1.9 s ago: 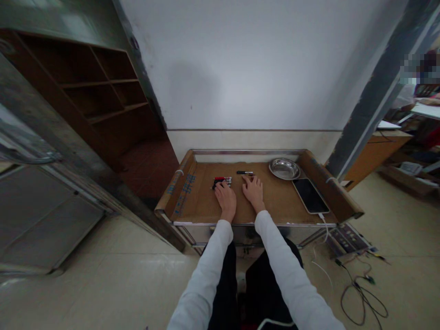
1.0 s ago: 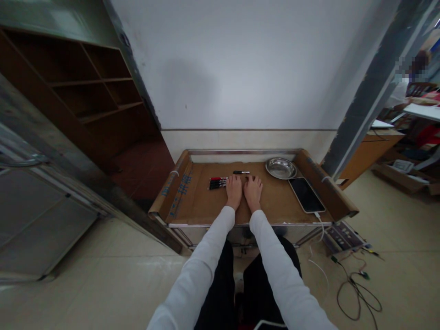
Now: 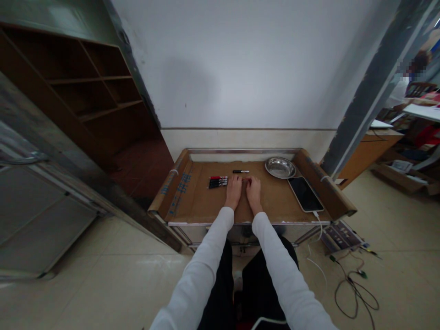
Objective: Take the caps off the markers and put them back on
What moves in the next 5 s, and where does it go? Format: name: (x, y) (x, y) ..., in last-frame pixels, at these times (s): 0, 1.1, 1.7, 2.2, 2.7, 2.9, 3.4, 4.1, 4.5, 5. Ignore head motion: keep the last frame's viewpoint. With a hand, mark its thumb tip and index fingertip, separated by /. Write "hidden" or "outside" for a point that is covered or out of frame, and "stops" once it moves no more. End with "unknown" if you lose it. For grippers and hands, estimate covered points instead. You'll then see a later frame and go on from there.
black marker: (241, 171) (241, 171) (241, 176) (240, 180) (231, 181) (219, 186) stops
right hand: (249, 182)/(245, 180) (248, 183)/(247, 182) (250, 180)/(245, 177) (252, 183)/(247, 179) (241, 188)/(238, 174) (241, 190)/(240, 175) (244, 189)/(239, 184) stops

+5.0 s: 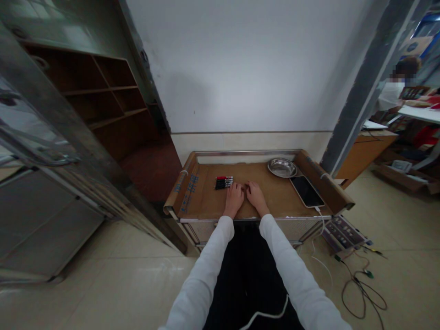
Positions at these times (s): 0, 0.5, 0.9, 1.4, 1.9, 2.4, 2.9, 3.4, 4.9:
black marker: (223, 188) (224, 187) (237, 188) (248, 175) stops
black marker: (223, 185) (223, 185) (223, 185) (223, 185) (223, 185) (223, 185) (223, 185) (223, 185) (243, 179)
left hand: (241, 192)/(243, 190) (218, 191)/(219, 187) (230, 190)/(231, 189) (244, 168)/(243, 164) (241, 181)/(242, 180) (245, 188)/(246, 187) (243, 182)/(243, 178) (241, 181)/(241, 178) (241, 178)/(240, 174)
right hand: (249, 189)/(243, 184) (248, 190)/(243, 185) (247, 183)/(243, 182) (253, 178)/(250, 178) (250, 182)/(249, 179) (250, 189)/(248, 187) (251, 183)/(247, 179) (253, 181)/(252, 178) (249, 188)/(248, 187)

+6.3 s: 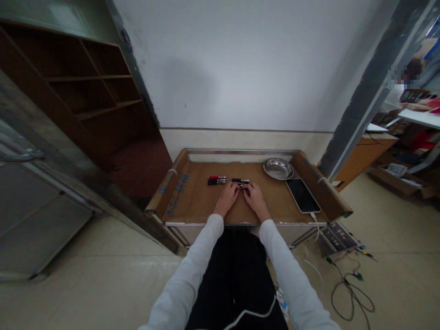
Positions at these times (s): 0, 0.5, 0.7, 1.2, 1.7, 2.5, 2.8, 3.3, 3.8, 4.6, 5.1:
black marker: (217, 183) (217, 183) (217, 183) (217, 183) (217, 183) (217, 184) (221, 184) (237, 183) (239, 185) (236, 185) (235, 185)
left hand: (238, 190)/(240, 190) (237, 190)/(238, 190) (237, 190)/(238, 190) (234, 189)/(237, 189) (233, 190)/(237, 188) (225, 188)/(222, 181) (224, 188)/(222, 183) (234, 185)/(236, 184) (239, 188)/(239, 182) (230, 185)/(236, 181) (229, 187)/(235, 182)
right hand: (245, 190)/(242, 189) (248, 191)/(244, 190) (248, 192)/(244, 191) (248, 192)/(244, 187) (248, 192)/(244, 188) (248, 192)/(244, 188) (248, 192)/(244, 188) (245, 190)/(245, 178) (244, 190)/(242, 186) stops

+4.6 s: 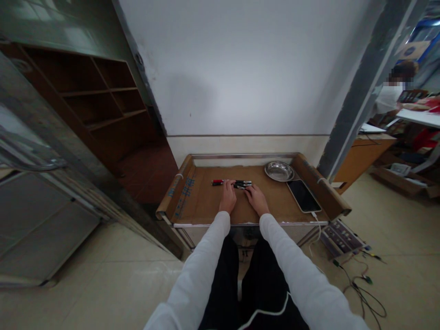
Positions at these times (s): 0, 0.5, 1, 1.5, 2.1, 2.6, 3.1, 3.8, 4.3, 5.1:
black marker: (220, 184) (220, 184) (220, 184) (220, 184) (220, 184) (220, 184) (220, 184) (221, 184) (223, 186) (238, 188)

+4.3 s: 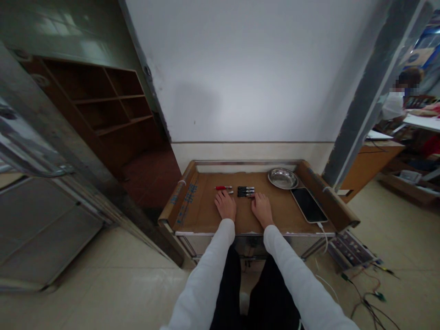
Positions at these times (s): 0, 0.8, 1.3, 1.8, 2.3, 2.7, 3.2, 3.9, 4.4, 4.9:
black marker: (225, 192) (241, 195) (243, 195) (242, 196) (245, 200) stops
red marker: (224, 187) (224, 187) (224, 187) (224, 187) (224, 187) (224, 187) (224, 187) (224, 188) (223, 190) (236, 190)
left hand: (229, 198)/(226, 192) (240, 198)/(242, 195) (242, 197)/(240, 190) (237, 195)/(237, 191) (241, 200)/(242, 197) (240, 201)/(243, 199) (243, 202)/(244, 201) (230, 197)/(230, 187) (229, 197)/(227, 188) (231, 194)/(233, 190)

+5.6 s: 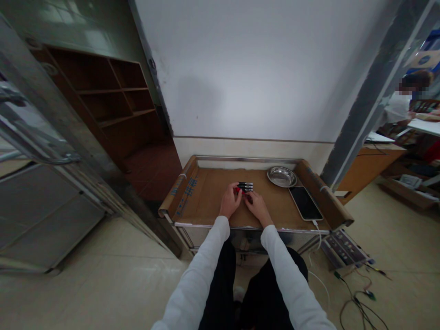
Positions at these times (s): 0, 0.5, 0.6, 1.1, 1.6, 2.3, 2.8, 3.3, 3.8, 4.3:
left hand: (240, 191)/(238, 184) (235, 187)/(234, 186) (242, 191)/(239, 191) (245, 197)/(242, 198) (241, 194)/(242, 194) (243, 196)/(242, 197) (241, 197)/(242, 198) (229, 193)/(231, 189) stops
right hand: (246, 198)/(244, 196) (250, 193)/(247, 193) (252, 192)/(250, 191) (251, 193)/(249, 191) (248, 196)/(245, 195) (250, 196)/(247, 193) (251, 196)/(249, 193) stops

